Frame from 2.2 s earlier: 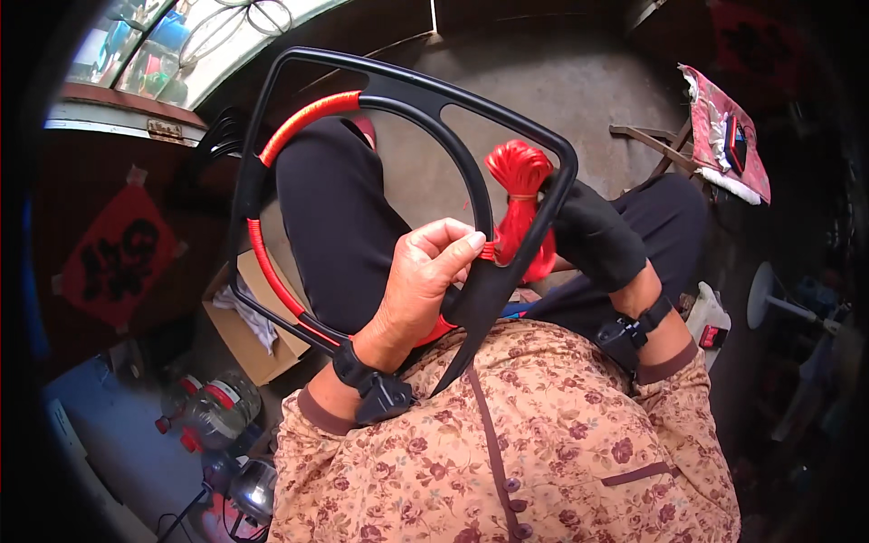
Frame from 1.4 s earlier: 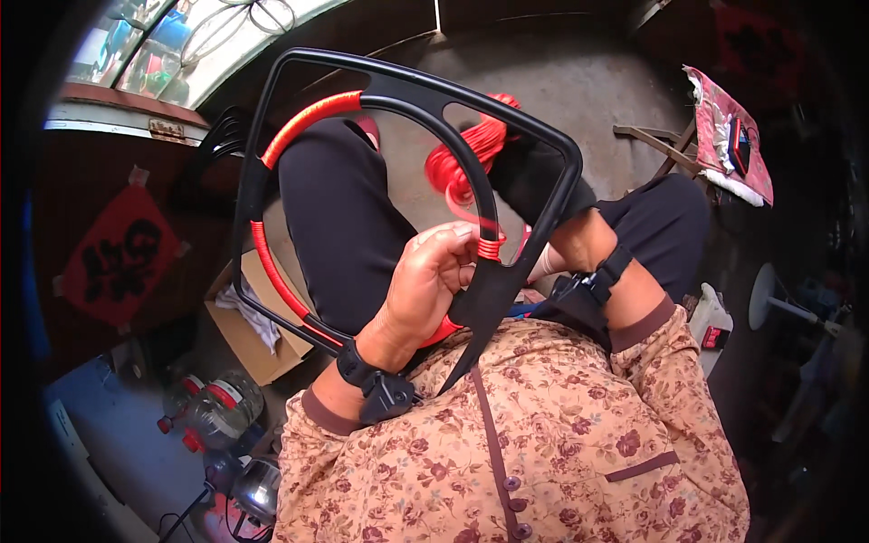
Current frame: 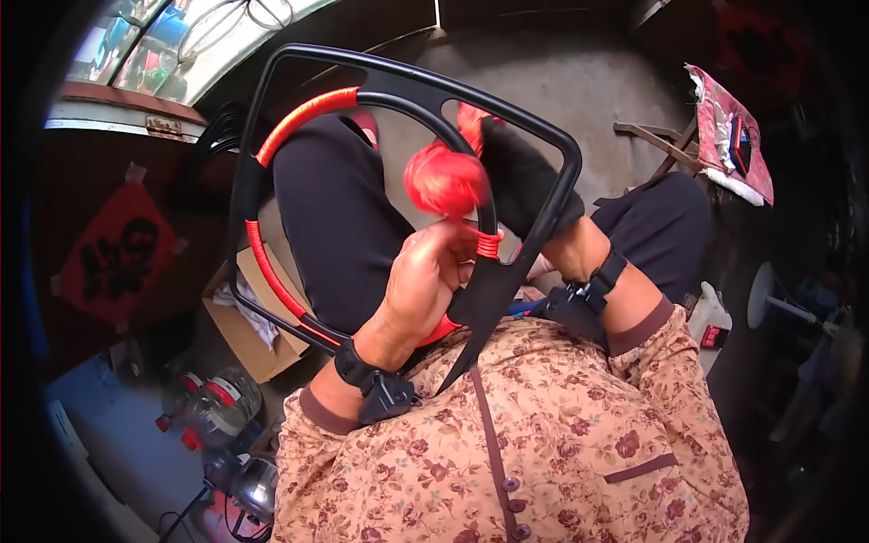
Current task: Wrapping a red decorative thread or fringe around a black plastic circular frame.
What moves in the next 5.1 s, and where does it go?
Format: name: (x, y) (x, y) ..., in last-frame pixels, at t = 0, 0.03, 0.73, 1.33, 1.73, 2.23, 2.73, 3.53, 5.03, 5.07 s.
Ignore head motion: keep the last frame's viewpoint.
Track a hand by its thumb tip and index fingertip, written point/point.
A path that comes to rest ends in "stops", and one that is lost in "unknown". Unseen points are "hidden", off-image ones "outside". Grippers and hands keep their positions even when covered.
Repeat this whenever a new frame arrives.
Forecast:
black plastic frame with inner ring: (388, 208) (388, 208) (391, 212) (384, 211) (382, 216) (402, 217) (405, 190) (439, 197) (380, 246) (379, 247)
bundle of red thread: (451, 166) (459, 142) (575, 184) (610, 213) (576, 191) (493, 226) (604, 163) (595, 262) (700, 254) (699, 253)
left hand: (454, 215)/(488, 218) (460, 221)/(491, 223) (481, 227)/(500, 231) (474, 226)/(477, 228) (472, 236)/(472, 236) (490, 233)/(494, 256) (479, 243)/(508, 244) (519, 232)/(520, 236) (467, 257)/(475, 265) (467, 258)/(474, 265)
right hand: (496, 187)/(471, 165) (510, 174)/(484, 155) (583, 178)/(572, 142) (634, 183)/(613, 173) (591, 211)/(578, 179) (492, 216)/(453, 205) (585, 196)/(586, 154) (622, 233)/(601, 212) (713, 233)/(701, 207) (712, 231)/(700, 205)

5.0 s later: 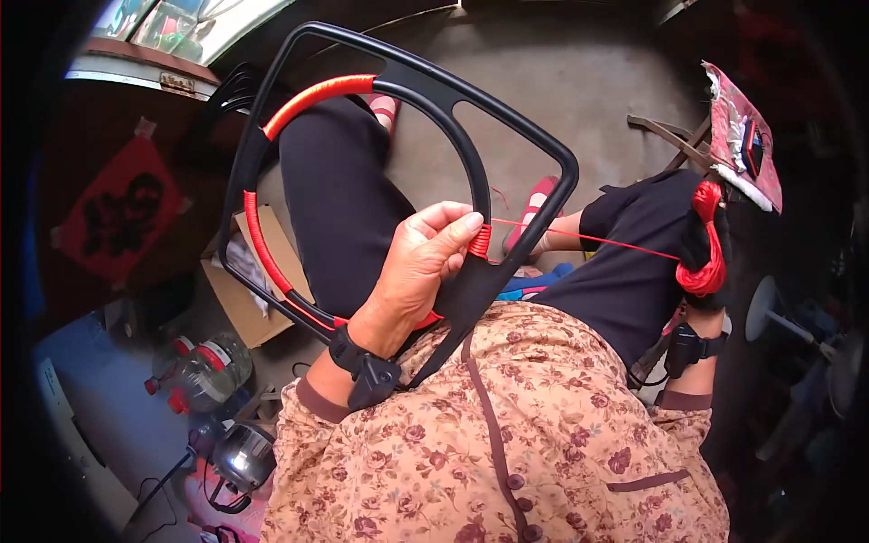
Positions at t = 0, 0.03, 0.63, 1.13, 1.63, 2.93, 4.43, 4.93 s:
bundle of red thread: (707, 242) (706, 240) (489, 200) (524, 120) (692, 226) (677, 207) (593, 146) (612, 211)
left hand: (470, 216)/(477, 226) (470, 216)/(476, 225) (486, 210)/(495, 229) (469, 206)/(491, 223) (490, 208)/(499, 219) (474, 200)/(506, 222) (479, 219)/(500, 222) (479, 217)/(488, 224)
right hand: (722, 222)/(711, 194) (721, 220)/(710, 192) (501, 184)/(472, 164) (559, 153)/(539, 125) (702, 195)/(683, 185) (681, 172)/(659, 157) (614, 111)/(583, 117) (634, 183)/(599, 189)

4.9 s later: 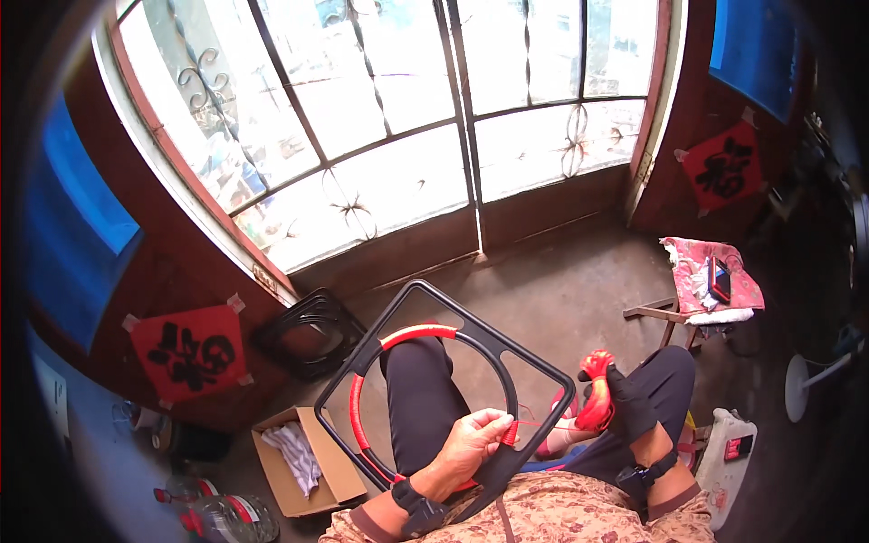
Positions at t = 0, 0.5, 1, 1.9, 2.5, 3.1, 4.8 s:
bundle of red thread: (596, 394) (509, 404) (564, 353) (605, 408) (588, 414) (511, 413) (513, 409)
right hand: (606, 369)/(585, 382) (511, 393)/(493, 388) (574, 349)/(561, 349) (608, 380)/(596, 394) (598, 399)/(578, 395) (513, 405)/(488, 397) (513, 418)/(498, 387)

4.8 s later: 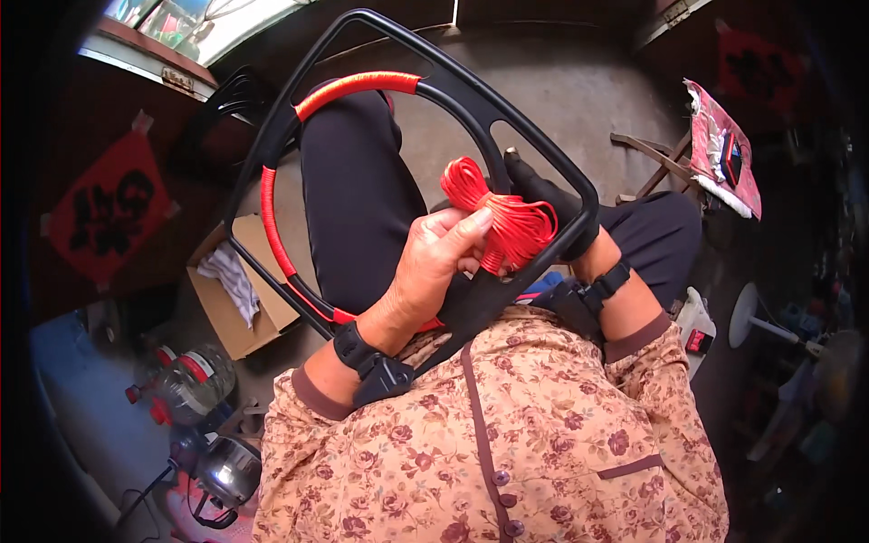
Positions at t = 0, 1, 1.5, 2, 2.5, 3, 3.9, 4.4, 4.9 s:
bundle of red thread: (498, 213) (658, 226) (496, 212) (573, 141) (661, 226) (486, 202) (660, 239) (526, 199) (499, 203)
right hand: (497, 226)/(479, 175) (652, 218)/(654, 200) (502, 231)/(475, 173) (607, 152)/(590, 130) (670, 209)/(660, 187) (501, 189)/(471, 175) (670, 209)/(652, 188) (536, 219)/(520, 173) (500, 195)/(480, 164)

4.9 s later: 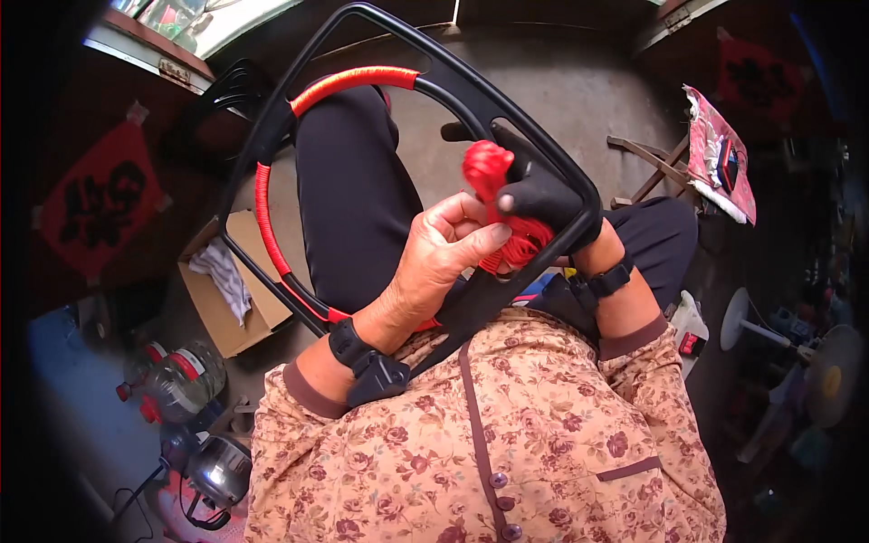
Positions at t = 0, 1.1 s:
bundle of red thread: (501, 204) (613, 233)
left hand: (497, 220)/(499, 214) (500, 221)/(513, 232)
right hand: (502, 195)/(482, 164) (630, 208)/(606, 208)

